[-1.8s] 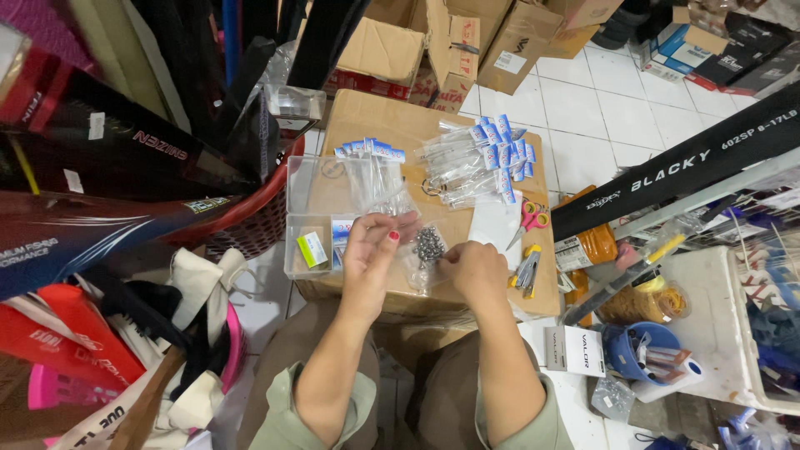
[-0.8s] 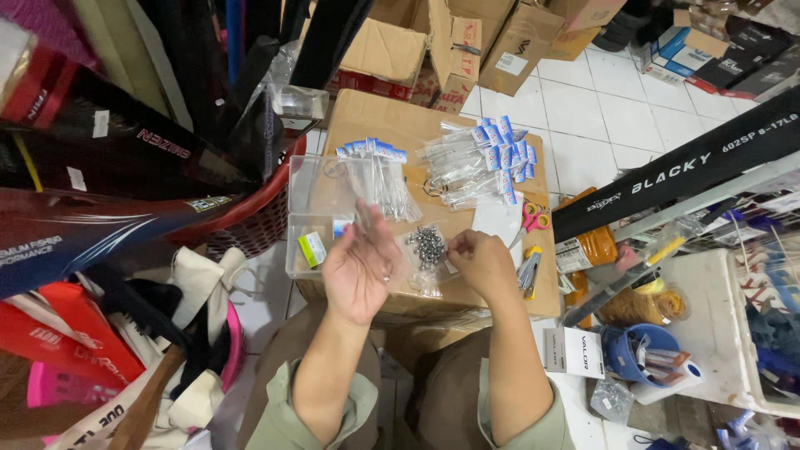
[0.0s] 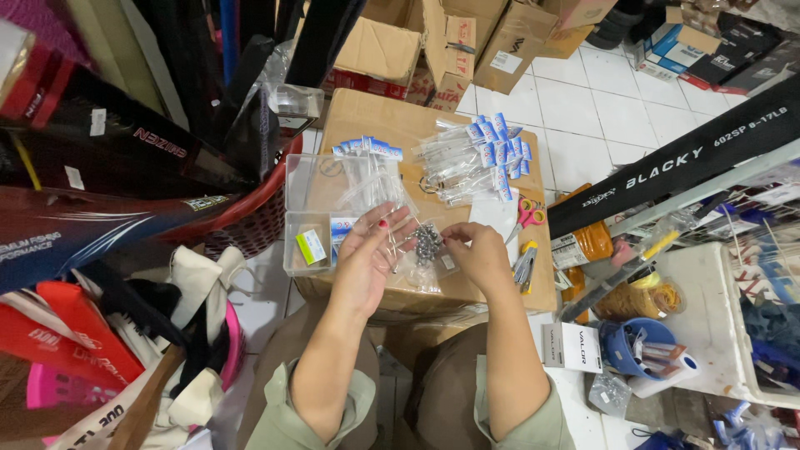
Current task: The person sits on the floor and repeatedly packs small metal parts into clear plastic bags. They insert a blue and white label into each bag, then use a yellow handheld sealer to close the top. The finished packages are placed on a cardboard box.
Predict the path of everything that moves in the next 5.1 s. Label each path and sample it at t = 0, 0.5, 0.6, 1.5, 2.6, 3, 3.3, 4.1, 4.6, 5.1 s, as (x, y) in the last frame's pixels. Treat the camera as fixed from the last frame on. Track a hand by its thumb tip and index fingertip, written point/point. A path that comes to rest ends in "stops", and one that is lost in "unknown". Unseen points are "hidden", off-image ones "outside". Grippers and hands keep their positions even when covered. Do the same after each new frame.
clear plastic sleeve bag: (375, 222) (365, 220) (366, 220) (367, 221) (427, 290) (424, 294) (403, 250) (386, 266) (422, 263) (434, 265)
left hand: (386, 223)/(392, 207) (380, 222)/(384, 204) (382, 222)/(385, 204) (380, 223)/(385, 205) (452, 284)/(458, 259) (452, 284)/(462, 261) (369, 231)/(384, 209) (363, 257)/(376, 251) (418, 251)/(421, 236) (426, 251)/(431, 240)
right hand: (447, 243)/(442, 238) (450, 240)/(445, 232) (449, 238)/(443, 230) (448, 245)/(442, 236) (472, 244)/(471, 231) (475, 253)/(472, 238) (438, 273)/(447, 237) (411, 298)/(415, 268) (447, 263)/(452, 247) (462, 261)/(462, 256)

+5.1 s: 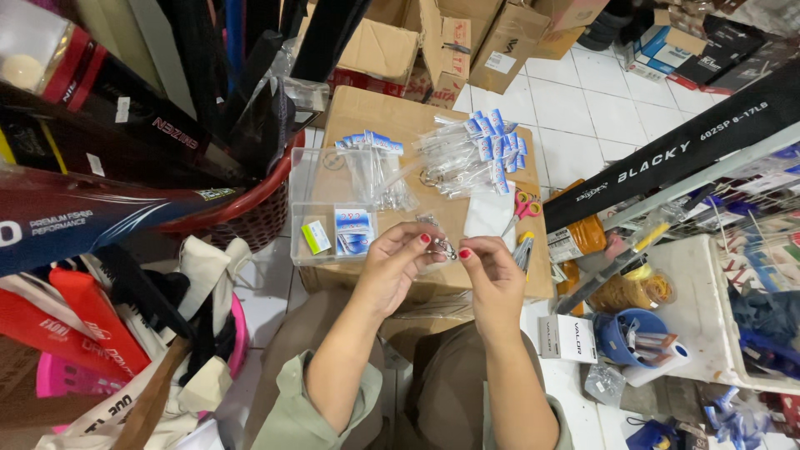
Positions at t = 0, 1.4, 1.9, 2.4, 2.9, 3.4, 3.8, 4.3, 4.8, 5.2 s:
clear plastic sleeve bag: (438, 251) (446, 259) (422, 221) (426, 219) (418, 238) (408, 234) (424, 218) (422, 212) (449, 258) (434, 258)
left hand: (429, 237)/(434, 227) (450, 259)/(445, 244) (447, 254)/(440, 233) (441, 245)/(436, 224) (411, 230)/(409, 218) (368, 214)/(376, 202) (448, 255)/(441, 235) (444, 249)/(439, 232) (446, 270)/(452, 259) (456, 268)/(455, 234)
right hand: (464, 246)/(464, 242) (478, 255)/(479, 220) (457, 263)/(453, 224) (445, 258)/(454, 225) (451, 256)/(459, 235) (452, 256)/(454, 236) (465, 249)/(465, 232) (454, 253)/(449, 238) (462, 251)/(470, 223) (458, 253)/(460, 252)

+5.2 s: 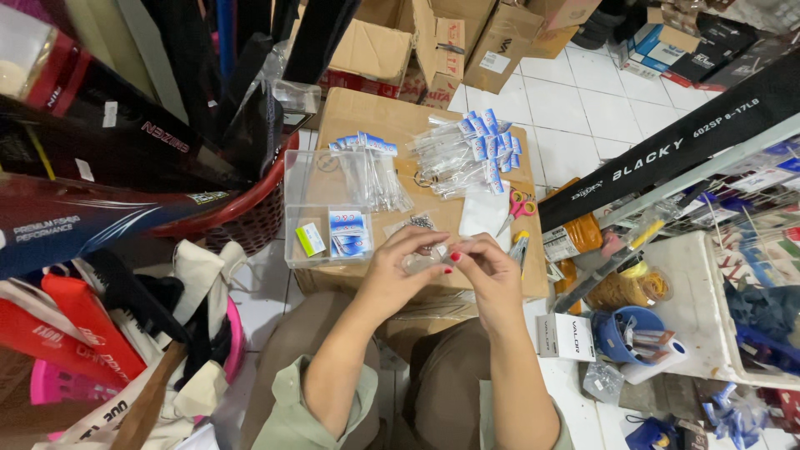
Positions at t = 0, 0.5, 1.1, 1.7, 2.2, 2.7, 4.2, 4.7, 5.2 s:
clear plastic sleeve bag: (428, 259) (418, 246) (322, 188) (381, 230) (418, 262) (423, 263) (420, 272) (419, 269) (425, 262)
blue and white label: hidden hidden hidden (422, 206) (441, 227) (446, 228) (438, 232) (438, 228) (444, 237)
left hand: (449, 268)/(447, 233) (412, 237)/(413, 227) (328, 201)/(320, 198) (365, 212)/(357, 208) (422, 246)/(421, 231) (431, 253)/(429, 239) (433, 248)/(431, 244) (433, 248)/(428, 241) (435, 249)/(436, 234)
right hand: (451, 253)/(454, 252) (491, 215)/(498, 206) (359, 232)/(364, 227) (430, 215)/(433, 206) (437, 237)/(454, 202) (441, 232)/(441, 224) (444, 237)/(446, 232) (440, 239)/(439, 216) (444, 240)/(440, 227)

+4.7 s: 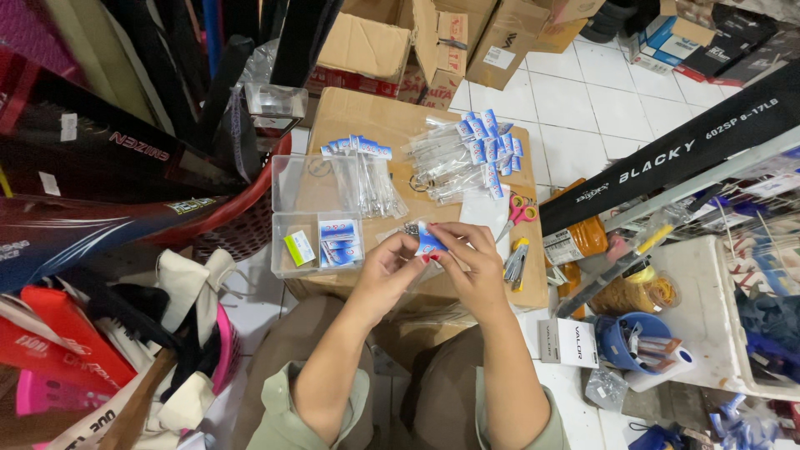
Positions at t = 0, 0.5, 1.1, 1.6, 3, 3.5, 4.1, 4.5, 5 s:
clear plastic sleeve bag: (410, 281) (416, 274) (418, 273) (419, 273) (419, 267) (420, 265) (428, 266) (421, 265) (399, 218)
blue and white label: (430, 239) (436, 248) (438, 250) (442, 251) (436, 250) (437, 254) (443, 259) (440, 258) (404, 175)
yellow and silver stapler: (518, 261) (518, 261) (518, 261) (518, 261) (551, 234) (470, 235) (465, 241) (464, 243) (433, 198)
left hand: (425, 258)/(420, 251) (427, 260)/(428, 244) (425, 262)/(417, 239) (425, 257)/(426, 248) (421, 252)/(421, 248) (424, 257)/(423, 254) (435, 264)/(439, 259) (428, 258)/(430, 253) (368, 227)/(348, 204)
right hand: (432, 251)/(430, 227) (436, 251)/(432, 238) (438, 251)/(435, 246) (439, 252)/(438, 247) (551, 253)/(541, 220) (482, 205)/(453, 234) (471, 212)/(452, 242) (466, 208)/(450, 239) (400, 205)/(412, 201)

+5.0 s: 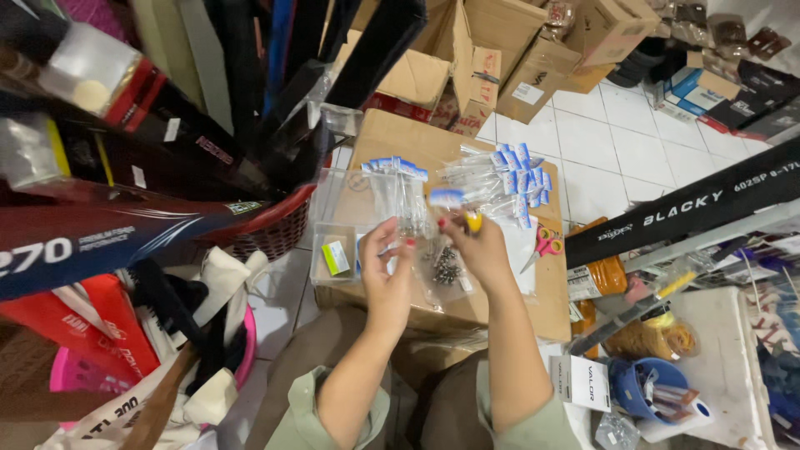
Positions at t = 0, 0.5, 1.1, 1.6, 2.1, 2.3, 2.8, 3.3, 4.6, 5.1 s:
clear plastic sleeve bag: (438, 238) (407, 198) stops
blue and white label: (446, 198) (407, 166) stops
yellow and silver stapler: (470, 222) (449, 193) (548, 290) hidden hidden hidden (553, 288) stops
clear plastic sleeve bag: hidden hidden hidden hidden (508, 265) (511, 260) (467, 263) (452, 274) (432, 263) (437, 261)
left hand: (411, 243)/(393, 219) (377, 235)/(365, 224) (390, 240)/(381, 230) (389, 241)/(383, 231) (397, 240)/(392, 232) (427, 245)/(430, 237) (452, 260)/(457, 240) (457, 261)/(456, 239) (415, 239)/(404, 239) (453, 271)/(430, 227)
right hand: (437, 225)/(448, 223) (430, 190)/(451, 186) (542, 282)/(569, 275) (511, 263)/(510, 254) (514, 259)/(511, 254) (526, 248)/(522, 246) (491, 287)/(477, 279) (455, 272)/(459, 264) (441, 266)/(477, 240) (458, 270)/(460, 254)

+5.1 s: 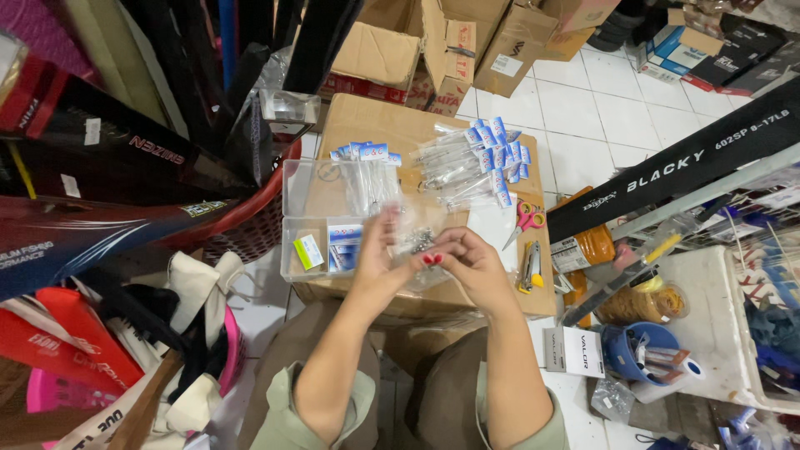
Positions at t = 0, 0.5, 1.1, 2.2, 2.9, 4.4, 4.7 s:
clear plastic sleeve bag: (410, 247) (396, 241) (391, 237) (384, 236) (385, 235) (341, 228) (340, 228)
left hand: (426, 257)/(400, 213) (415, 242)/(412, 233) (406, 235)/(400, 218) (396, 229)/(389, 216) (396, 227)/(390, 216) (341, 218)/(353, 207) (344, 218)/(353, 207)
right hand: (432, 255)/(434, 238) (442, 256)/(441, 249) (438, 249)/(435, 239) (438, 246)/(434, 240) (440, 241)/(436, 237) (419, 265)/(418, 256) (416, 254)/(422, 244)

